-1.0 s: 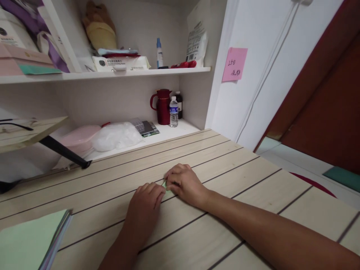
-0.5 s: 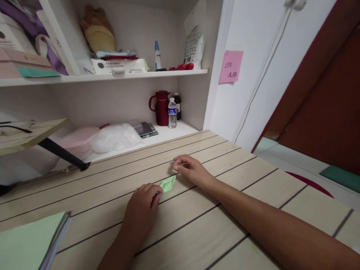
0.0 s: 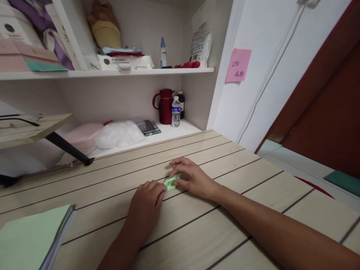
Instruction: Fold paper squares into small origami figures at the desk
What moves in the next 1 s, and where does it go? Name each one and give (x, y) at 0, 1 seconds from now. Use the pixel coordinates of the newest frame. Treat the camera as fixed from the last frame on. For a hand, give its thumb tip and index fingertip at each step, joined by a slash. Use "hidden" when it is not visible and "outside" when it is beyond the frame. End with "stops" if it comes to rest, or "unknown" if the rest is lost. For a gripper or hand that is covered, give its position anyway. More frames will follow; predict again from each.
left hand: (164, 191)/(167, 195) (160, 189)/(165, 178)
right hand: (175, 182)/(171, 178) (177, 175)/(175, 176)

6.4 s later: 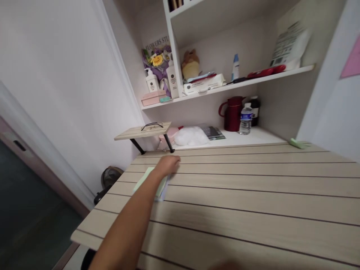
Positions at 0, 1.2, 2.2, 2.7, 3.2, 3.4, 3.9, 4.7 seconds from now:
left hand: (181, 166)/(181, 160) (159, 188)/(164, 173) (161, 183)/(158, 185) (168, 179)/(157, 168) (164, 172)/(157, 166) (165, 174)/(158, 167) (166, 177)/(160, 167) (166, 178)/(160, 168)
right hand: (203, 230)/(196, 232) (245, 188)/(243, 189) (245, 188)/(242, 190) (257, 174)/(257, 166) (263, 173)/(258, 165) (261, 175)/(255, 167) (254, 180)/(250, 172) (252, 182)/(249, 175)

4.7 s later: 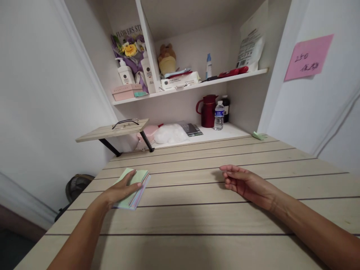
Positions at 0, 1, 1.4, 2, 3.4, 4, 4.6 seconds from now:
left hand: (142, 183)/(136, 171) (141, 181)/(139, 170) (140, 180)/(139, 172) (123, 213)/(130, 191) (125, 202)/(134, 190) (124, 198)/(125, 199) (128, 202)/(128, 195)
right hand: (226, 176)/(223, 169) (225, 176)/(222, 171) (225, 177)/(221, 171) (225, 178)/(221, 171) (225, 178)/(220, 172) (170, 188)/(162, 181) (149, 204)/(136, 198)

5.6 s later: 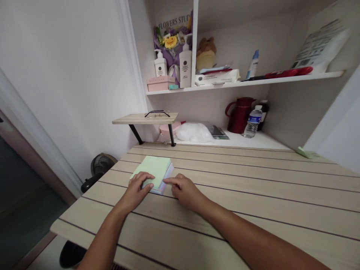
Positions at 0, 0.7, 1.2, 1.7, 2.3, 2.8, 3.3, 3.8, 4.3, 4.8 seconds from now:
left hand: (153, 184)/(155, 180) (152, 184)/(155, 180) (155, 184)/(155, 179) (155, 185)/(156, 180) (154, 183)/(156, 180) (154, 183)/(155, 180) (146, 166)/(148, 166) (157, 167)/(159, 167) stops
right hand: (174, 188)/(162, 182) (173, 190)/(161, 183) (173, 190)/(159, 182) (172, 191)/(159, 180) (173, 189)/(162, 184) (173, 190)/(160, 187) (178, 166)/(177, 163) (184, 150)/(182, 152) (175, 169)/(169, 167) (173, 168)/(166, 165)

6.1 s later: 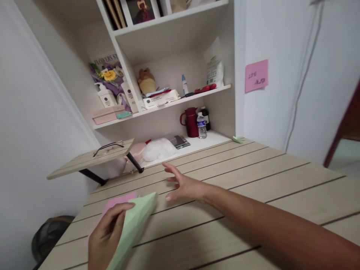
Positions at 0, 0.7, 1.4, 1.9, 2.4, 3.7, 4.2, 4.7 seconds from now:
light green paper square: (134, 226) (207, 211) (231, 237) (237, 237) (229, 234) (241, 260) (226, 238) (223, 223)
left hand: (127, 211)/(130, 210) (183, 184)/(189, 181) (223, 237)/(209, 210) (236, 255)/(227, 225) (199, 216)/(192, 217) outside/(226, 257) (212, 268)/(211, 253) (200, 244)/(190, 225)
right hand: (167, 203)/(162, 165) (224, 192)/(221, 197) (245, 234)/(228, 212) (247, 230)/(247, 225) (233, 204)/(226, 187) outside (259, 257)/(235, 228) (247, 237)/(224, 205)

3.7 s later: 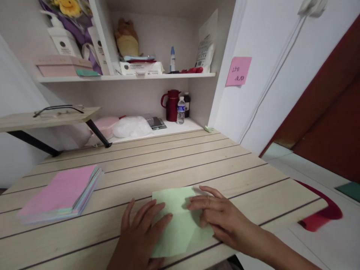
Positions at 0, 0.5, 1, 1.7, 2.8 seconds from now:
light green paper square: (180, 220) (173, 205) (174, 193) (174, 193) (184, 231)
left hand: (155, 246)/(169, 219) (156, 228)/(158, 217) (150, 210)/(145, 196) (163, 237)/(162, 207) unknown
right hand: (208, 226)/(200, 233) (194, 216)/(182, 197) (191, 203)/(179, 180) (199, 227)/(184, 197) (204, 226)/(197, 227)

